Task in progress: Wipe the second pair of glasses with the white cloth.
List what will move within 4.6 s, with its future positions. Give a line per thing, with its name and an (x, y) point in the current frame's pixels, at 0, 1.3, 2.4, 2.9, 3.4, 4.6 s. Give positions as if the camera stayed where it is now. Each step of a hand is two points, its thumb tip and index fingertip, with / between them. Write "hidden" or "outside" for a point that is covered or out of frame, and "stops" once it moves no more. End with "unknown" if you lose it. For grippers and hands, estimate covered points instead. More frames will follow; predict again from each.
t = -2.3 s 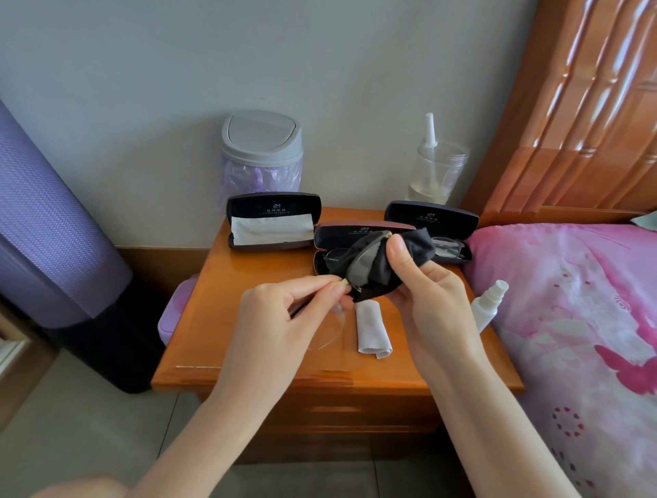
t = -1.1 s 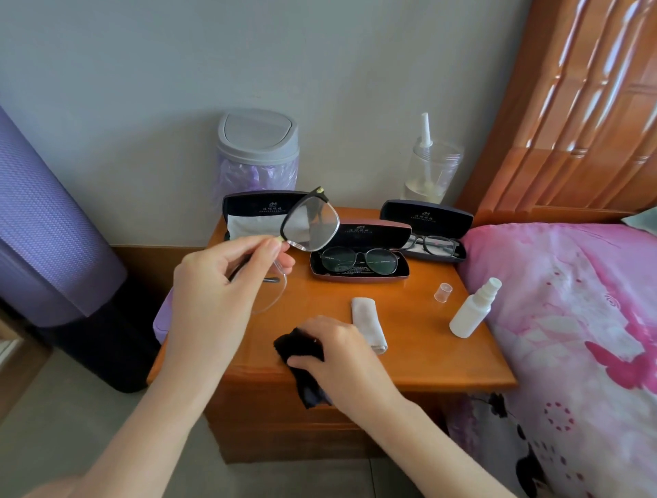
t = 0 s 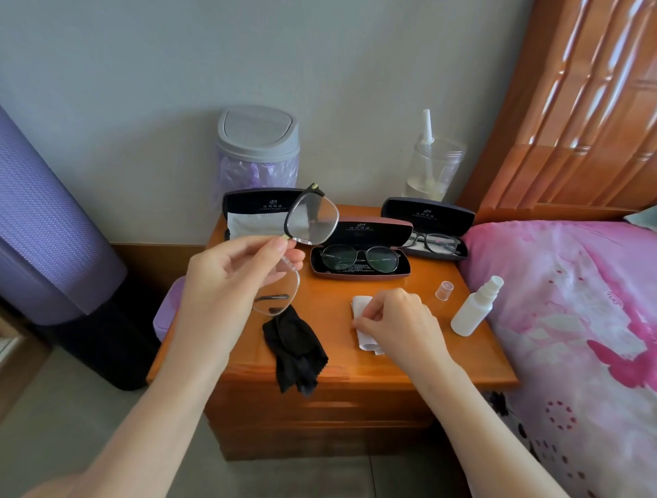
black and gold half-rim glasses: (287, 244) (309, 244) (328, 256) (311, 247) (321, 251) (330, 253)
white cleaning cloth: (365, 323) (348, 276) (339, 283) (331, 284) (330, 297) (348, 297)
left hand: (283, 241)/(294, 239) (305, 249)/(334, 245) (329, 270)/(342, 262) (312, 255)/(321, 244) (318, 261)/(331, 249) (333, 266)/(347, 258)
right hand: (357, 311)/(366, 316) (382, 261)/(365, 265) (347, 276)/(341, 275) (348, 295)/(345, 302) (317, 304)/(350, 286) (349, 278)/(325, 273)

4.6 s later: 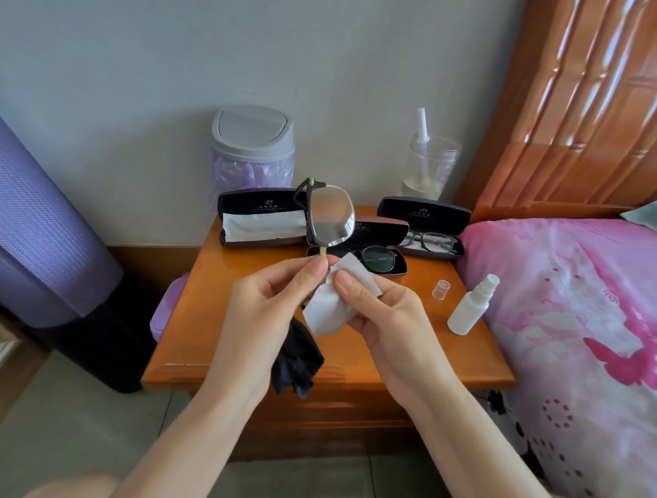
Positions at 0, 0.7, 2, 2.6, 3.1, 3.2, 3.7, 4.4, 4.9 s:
black and gold half-rim glasses: (323, 253) (322, 259) (303, 252) (323, 258) (322, 262) (323, 263) (312, 259) (313, 259) (305, 255)
white cleaning cloth: (337, 298) (334, 310) (327, 320) (333, 307) (329, 311) (330, 311) (341, 298) (323, 322) (324, 322)
left hand: (326, 266)/(340, 258) (322, 268)/(342, 260) (295, 258)/(316, 255) (323, 264)/(344, 264) (318, 264)/(340, 267) (318, 264)/(339, 266) (310, 261)/(336, 263) (307, 260)/(331, 264) (297, 258)/(322, 257)
right hand: (343, 278)/(320, 273) (330, 291)/(314, 285) (306, 314)/(303, 307) (332, 282)/(314, 283) (317, 297)/(307, 294) (318, 297)/(308, 293) (349, 276)/(322, 288) (313, 306)/(301, 300) (306, 309)/(300, 305)

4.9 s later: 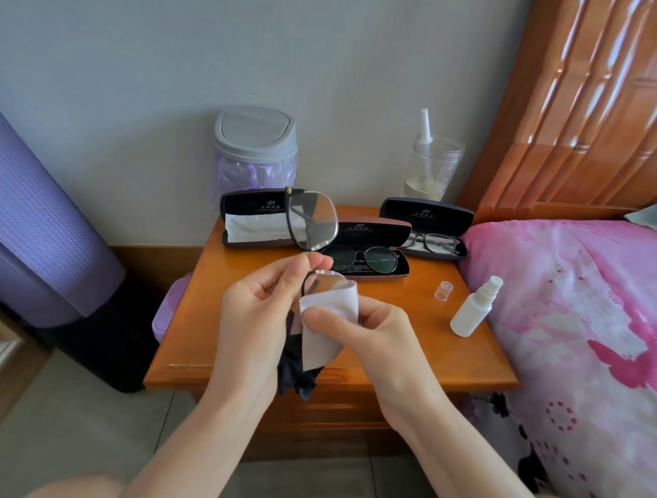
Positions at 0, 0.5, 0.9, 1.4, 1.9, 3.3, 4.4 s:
black and gold half-rim glasses: (309, 257) (328, 264) (310, 257) (301, 255) (317, 272) (339, 285) (342, 286)
white cleaning cloth: (327, 323) (335, 313) (347, 305) (330, 334) (395, 265) (365, 287) (367, 291)
left hand: (301, 259)/(325, 258) (319, 264)/(342, 268) (302, 261)/(327, 262) (292, 257)/(316, 257) (314, 262)/(337, 280) (346, 287)/(358, 284) (348, 288)/(361, 285)
right hand: (309, 310)/(303, 307) (325, 296)/(315, 297) (352, 287)/(328, 298) (310, 325)/(309, 319) (392, 255)/(378, 249) (351, 286)/(344, 273) (359, 282)/(345, 275)

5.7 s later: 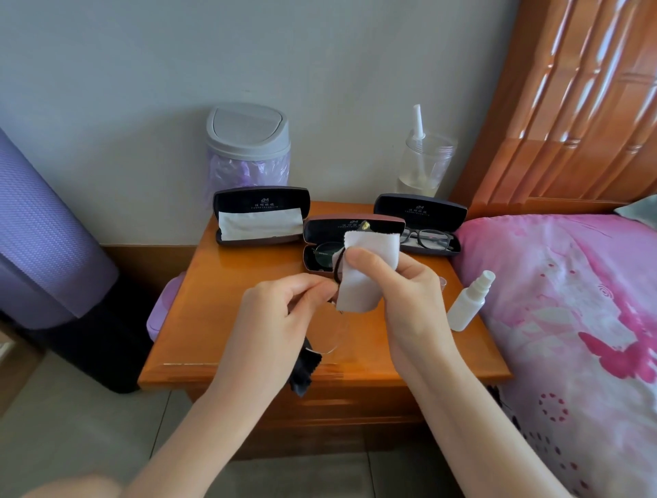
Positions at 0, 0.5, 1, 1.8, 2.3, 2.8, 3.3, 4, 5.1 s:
black and gold half-rim glasses: (338, 286) (336, 284) (326, 280) (335, 283) (337, 281) (333, 283) (338, 284) (334, 284) (327, 277)
white cleaning cloth: (365, 270) (376, 260) (352, 290) (362, 288) (385, 281) (362, 285) (371, 252) (361, 284) (367, 282)
left hand: (335, 285)/(349, 281) (335, 276)/(352, 292) (330, 282)/(342, 276) (337, 280)/(352, 282) (334, 274)/(353, 295) (336, 280)/(353, 286) (337, 278)/(356, 295) (341, 286)/(354, 280) (326, 272)/(346, 283)
right hand: (348, 255)/(346, 260) (380, 243)/(352, 256) (339, 289)/(333, 277) (346, 282)/(341, 277) (377, 271)/(361, 273) (344, 285)/(337, 286) (364, 236)/(349, 245) (343, 276)/(340, 272) (367, 269)/(344, 276)

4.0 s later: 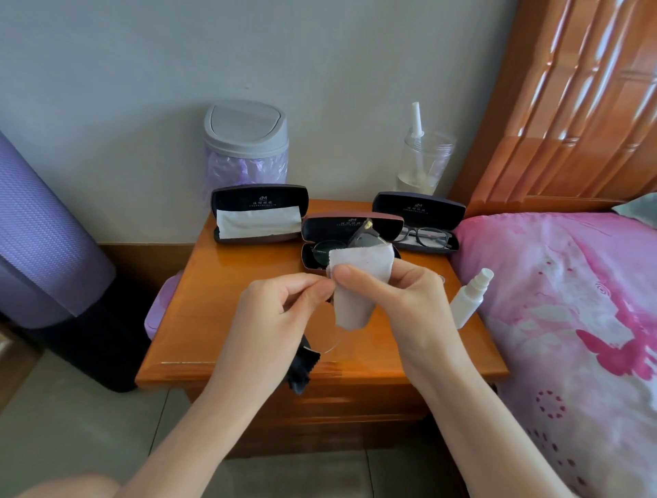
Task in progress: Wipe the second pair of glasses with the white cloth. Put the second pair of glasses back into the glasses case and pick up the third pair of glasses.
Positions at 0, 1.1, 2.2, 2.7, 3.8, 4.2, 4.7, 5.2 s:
black and gold half-rim glasses: (333, 282) (325, 275) (300, 267) (305, 269) (242, 217) (261, 192) (256, 213) (260, 217)
white cleaning cloth: (359, 282) (365, 280) (366, 327) stops
left hand: (340, 284)/(352, 278) (325, 270)/(344, 281) (299, 260)/(307, 281) (298, 263)/(306, 278) (183, 210)/(207, 202) (194, 214)/(204, 210) (204, 214)/(221, 209) (209, 210)/(220, 211)
right hand: (342, 274)/(338, 270) (366, 267)/(343, 274) (395, 224)/(385, 204) (368, 252)/(353, 241) (298, 204)/(289, 206) (300, 180)/(303, 185) (292, 198)/(293, 202) (297, 205)/(295, 208)

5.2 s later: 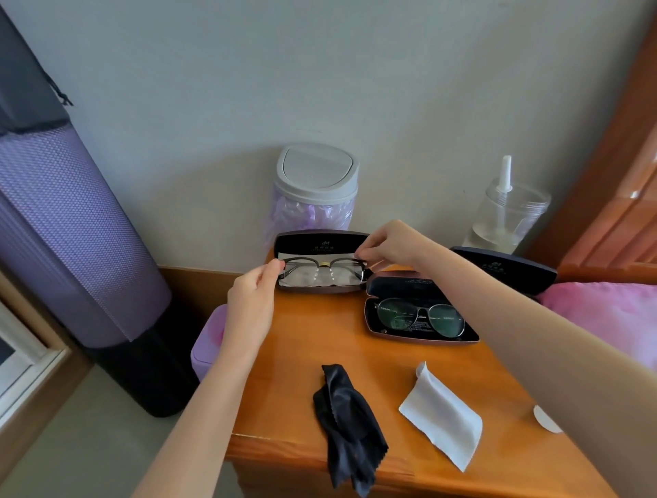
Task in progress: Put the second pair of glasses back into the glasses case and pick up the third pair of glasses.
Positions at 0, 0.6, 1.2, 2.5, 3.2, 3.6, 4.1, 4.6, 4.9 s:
black full-frame glasses: (510, 307) (510, 307) (500, 299) (547, 339) (488, 337) (494, 341) (519, 368) (507, 370) (516, 378)
left hand: (274, 258)/(283, 257) (338, 270)/(350, 263) (433, 330)/(438, 308) (468, 373)/(446, 302) (422, 339)/(395, 294) (421, 350)/(350, 232) (409, 369)/(360, 234) (413, 377)/(373, 239) (416, 387)/(394, 271)
right hand: (361, 254)/(358, 256) (522, 278)/(515, 274) (538, 308)/(525, 291) (567, 331)/(556, 314) (517, 300)/(468, 291) (534, 308)/(497, 306) (565, 327)/(527, 322) (538, 326)/(511, 346) (543, 336)/(519, 351)

